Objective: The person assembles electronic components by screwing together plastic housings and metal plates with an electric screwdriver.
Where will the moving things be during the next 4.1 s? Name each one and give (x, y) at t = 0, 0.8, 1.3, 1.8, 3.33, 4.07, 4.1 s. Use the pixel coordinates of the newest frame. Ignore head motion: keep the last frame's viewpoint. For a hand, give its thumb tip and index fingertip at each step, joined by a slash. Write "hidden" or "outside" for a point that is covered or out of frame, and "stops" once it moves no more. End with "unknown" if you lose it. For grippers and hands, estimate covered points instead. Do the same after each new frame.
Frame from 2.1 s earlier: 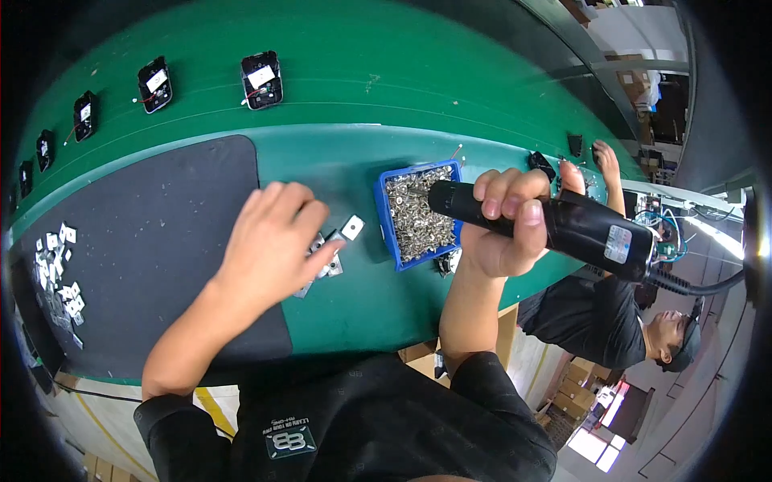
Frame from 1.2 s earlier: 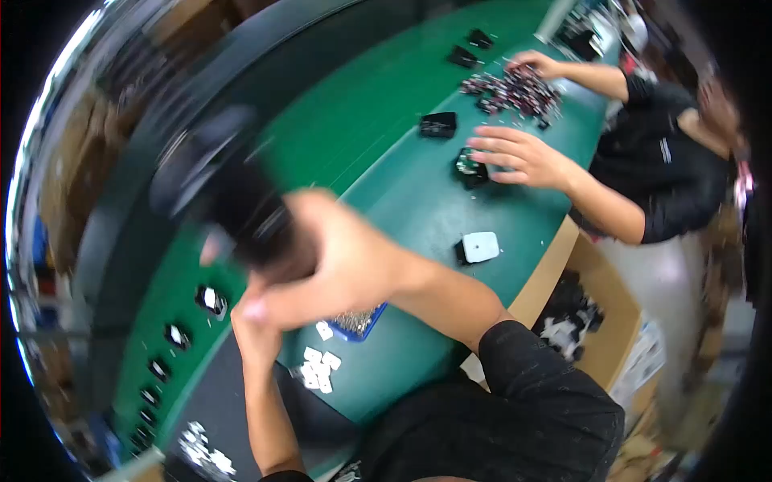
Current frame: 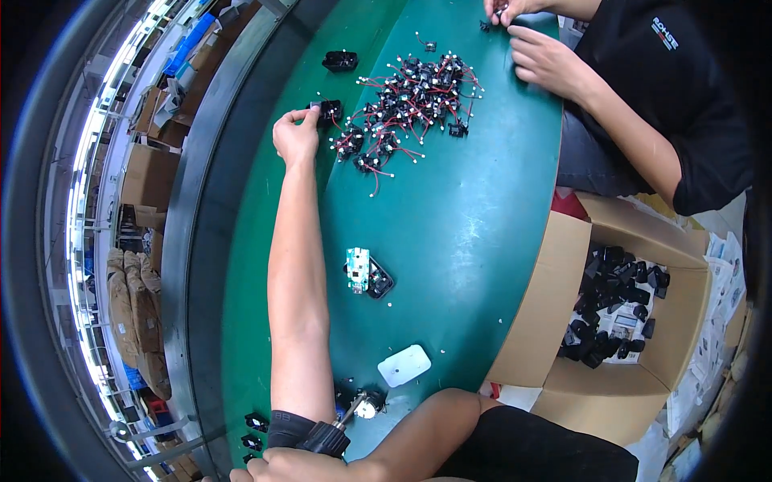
black electric screwdriver: (316, 448) (317, 451) (252, 430) (210, 411) outside stops
black plastic housing: (328, 112) (304, 143) (297, 307) (311, 429) (286, 441) stops
small square metal plate: (315, 106) (299, 140) (293, 297) (308, 425) (284, 439) stops
left hand: (314, 109)/(309, 115) (292, 147)/(282, 139) (261, 419)/(256, 409) (308, 426)/(297, 414) (305, 477)/(302, 472) (310, 468)/(305, 464) (310, 469)/(305, 464)
right hand: outside outside outside/(242, 474) (239, 430)/(220, 401) outside outside outside

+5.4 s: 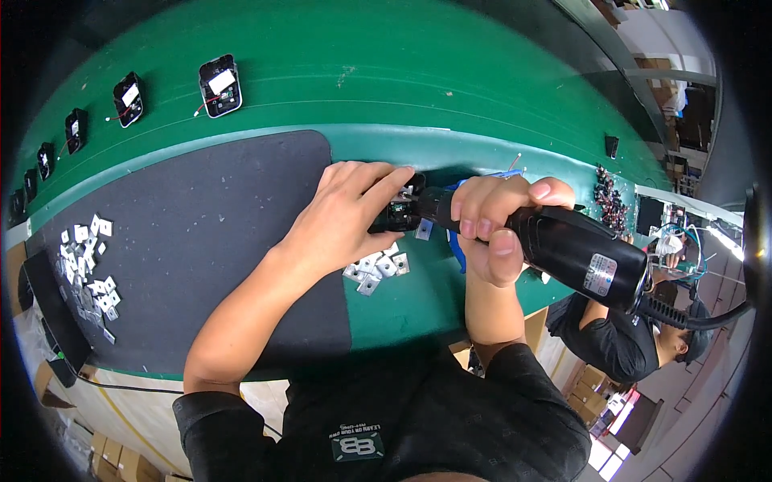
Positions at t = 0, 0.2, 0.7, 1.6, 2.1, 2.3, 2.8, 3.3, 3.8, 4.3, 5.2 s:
black electric screwdriver: (537, 239) (546, 236) (578, 232) (643, 244) (669, 281) (670, 278) (661, 274) (639, 258) (663, 292) (657, 315) (647, 285)
black plastic housing: (397, 205) (404, 203) (414, 194) (401, 104) stops
small square metal plate: (402, 193) (410, 191) (417, 187) (432, 104) stops
left hand: (389, 234)/(409, 171) (397, 233)/(415, 171) (400, 221)/(420, 161) (470, 238)/(484, 213) (487, 231)/(486, 219) (488, 228)/(492, 214) (480, 224)/(491, 213) (455, 223)/(470, 203) (492, 240)/(510, 212) (509, 253)/(533, 234) (465, 221)/(483, 191)
right hand: (489, 232)/(543, 189) (486, 225)/(533, 196) (547, 232)/(593, 176) (616, 234)/(634, 184) (658, 279)/(671, 213) (665, 283)/(675, 223) (639, 269)/(659, 210) (616, 257)/(645, 204) (657, 322)/(684, 256) (654, 352)/(690, 300) (630, 304)/(656, 248)

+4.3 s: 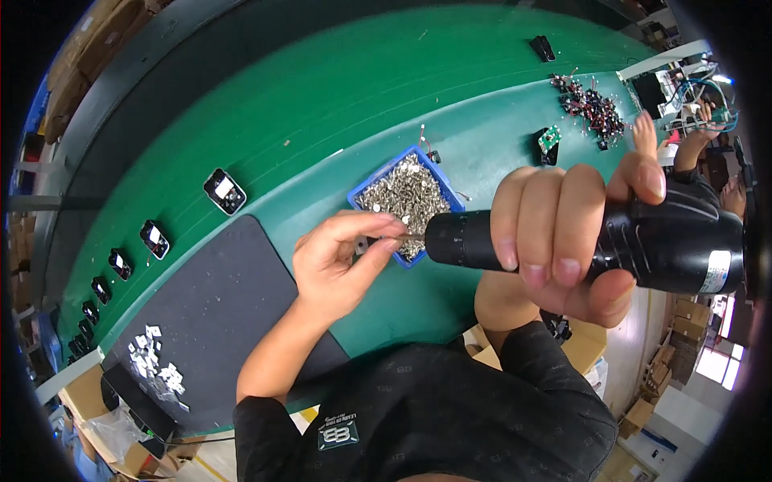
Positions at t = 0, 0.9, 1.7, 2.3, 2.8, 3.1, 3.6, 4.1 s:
black electric screwdriver: (585, 243) (596, 183) (551, 77) (587, 289) (585, 234) (604, 216) (622, 218) (537, 178)
black plastic housing: (543, 48) (543, 48) (543, 48) (543, 48) (543, 48) (543, 48) (524, 36) (319, 165)
small square metal plate: hidden hidden hidden hidden (534, 34) (534, 37) (519, 32) (318, 158)
left hand: (391, 246)/(385, 219) (357, 234)/(345, 201) (351, 250)/(339, 228) (274, 180)/(267, 174) (513, 34)/(503, 30) (517, 37)/(508, 31) (506, 31)/(501, 21) (304, 160)/(295, 142)
right hand: (620, 317)/(658, 166) (529, 246)/(524, 124) (529, 162)/(516, 55) (523, 331)/(566, 225) (629, 315)/(617, 301) (652, 271)/(646, 250) (656, 300)/(655, 268) (534, 229)/(532, 132)

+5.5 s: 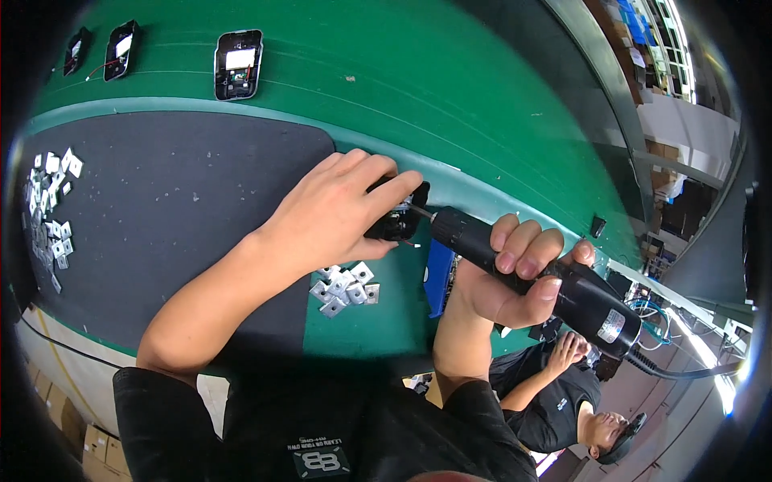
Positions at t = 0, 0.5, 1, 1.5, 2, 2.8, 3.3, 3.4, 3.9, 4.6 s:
black electric screwdriver: (537, 280) (534, 284) (546, 275) (573, 321) (577, 351) (573, 404) (573, 411) (574, 408) (606, 381) (647, 401)
black plastic housing: (398, 211) (398, 212) (405, 210) (404, 93) stops
small square metal plate: (404, 204) (403, 206) (408, 204) (425, 93) stops
left hand: (384, 241)/(416, 178) (383, 244)/(417, 179) (387, 234)/(421, 173) (373, 107)/(407, 24) (448, 282)/(476, 253) (468, 353)/(486, 327) (457, 354)/(480, 331) (457, 350)/(481, 329) (377, 281)/(398, 242) (413, 199)/(414, 182)
right hand: (552, 294)/(587, 249) (537, 288)/(566, 259) (547, 282)/(590, 239) (581, 317)/(617, 281) (593, 380)/(632, 332) (597, 446)/(637, 409) (585, 457)/(631, 427) (587, 454)/(632, 423) (629, 428)/(666, 380) (605, 415)/(643, 373)

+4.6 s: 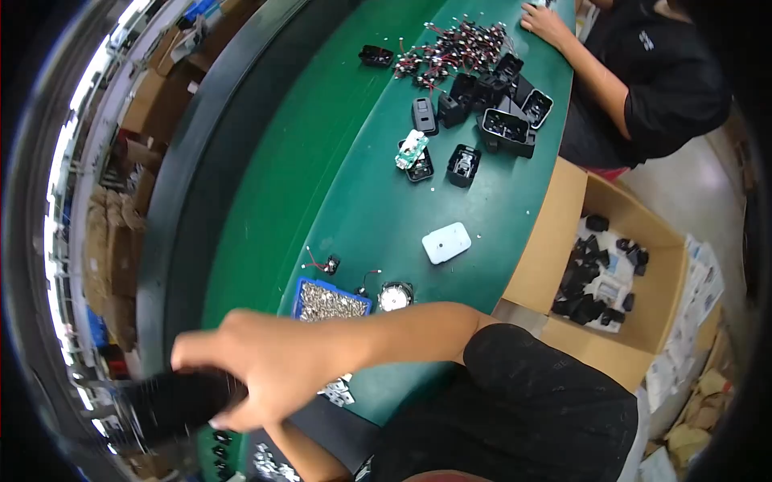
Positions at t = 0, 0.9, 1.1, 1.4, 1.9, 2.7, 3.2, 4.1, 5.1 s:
black electric screwdriver: (187, 404) (415, 287) (418, 291) (408, 295) (271, 361) (230, 367) (239, 395) (238, 390) (256, 359)
black plastic housing: (376, 57) (376, 57) (376, 57) (362, 66) (352, 75) (277, 367) (288, 370) (297, 363) (250, 326)
small square metal plate: hidden (358, 65) (353, 70) (352, 72) (352, 78) (281, 358) (286, 368) (292, 362) (248, 323)
left hand: (276, 353)/(270, 350) (352, 67)/(346, 71) (349, 74)/(340, 75) (354, 72)/(342, 60) (370, 89)/(339, 73) (316, 360)/(270, 343) (323, 372)/(274, 351) (330, 370)/(282, 346) (278, 329)/(244, 314)
right hand: (230, 418)/(194, 375) (348, 395)/(261, 352) (354, 401)/(272, 363) (331, 424)/(290, 388) (299, 360)/(260, 313) (240, 377)/(195, 312) (233, 412)/(202, 367) (238, 406)/(203, 373) (240, 390)/(202, 331)

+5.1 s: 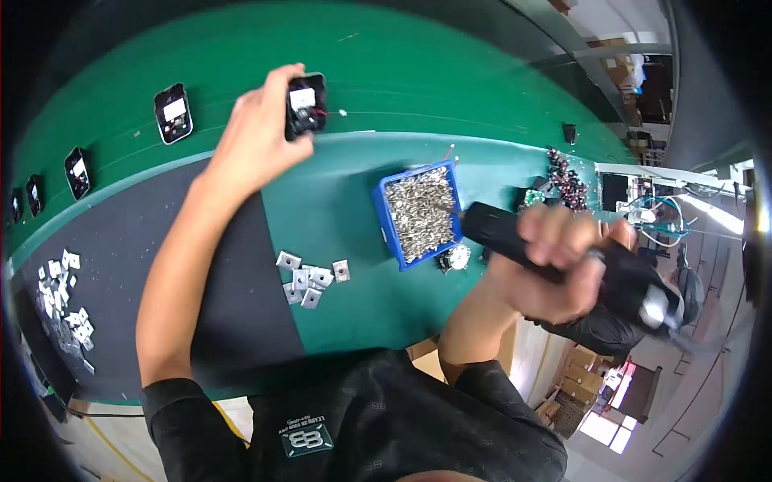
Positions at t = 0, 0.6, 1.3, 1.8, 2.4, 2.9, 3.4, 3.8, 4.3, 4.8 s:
black electric screwdriver: (567, 260) (551, 234) (605, 164) (637, 302) (564, 274) (564, 288) (612, 231) (638, 317) (612, 337) (600, 319)
black plastic housing: (306, 105) (274, 97) stops
small square metal plate: (303, 98) (271, 95) stops
small square metal plate: hidden hidden (315, 197) (520, 109) (549, 130) (564, 120) (546, 148) (516, 189) (427, 295) hidden
left hand: (303, 144)/(301, 82) (344, 288)/(348, 253) (309, 207)/(310, 197) (517, 110)/(514, 105) (549, 130)/(545, 128) (566, 115)/(563, 113) (398, 174)/(392, 171) (456, 271)/(461, 265) (473, 301)/(466, 292) (467, 313)/(445, 301)
right hand: (603, 296)/(641, 235) (561, 228)/(588, 186) (584, 216)/(596, 170) (604, 318)/(636, 265) (639, 320)/(634, 298) (630, 338)/(640, 318) (597, 266)/(615, 220) (636, 351)/(672, 292) (629, 394)/(672, 342) (632, 376)/(676, 313)

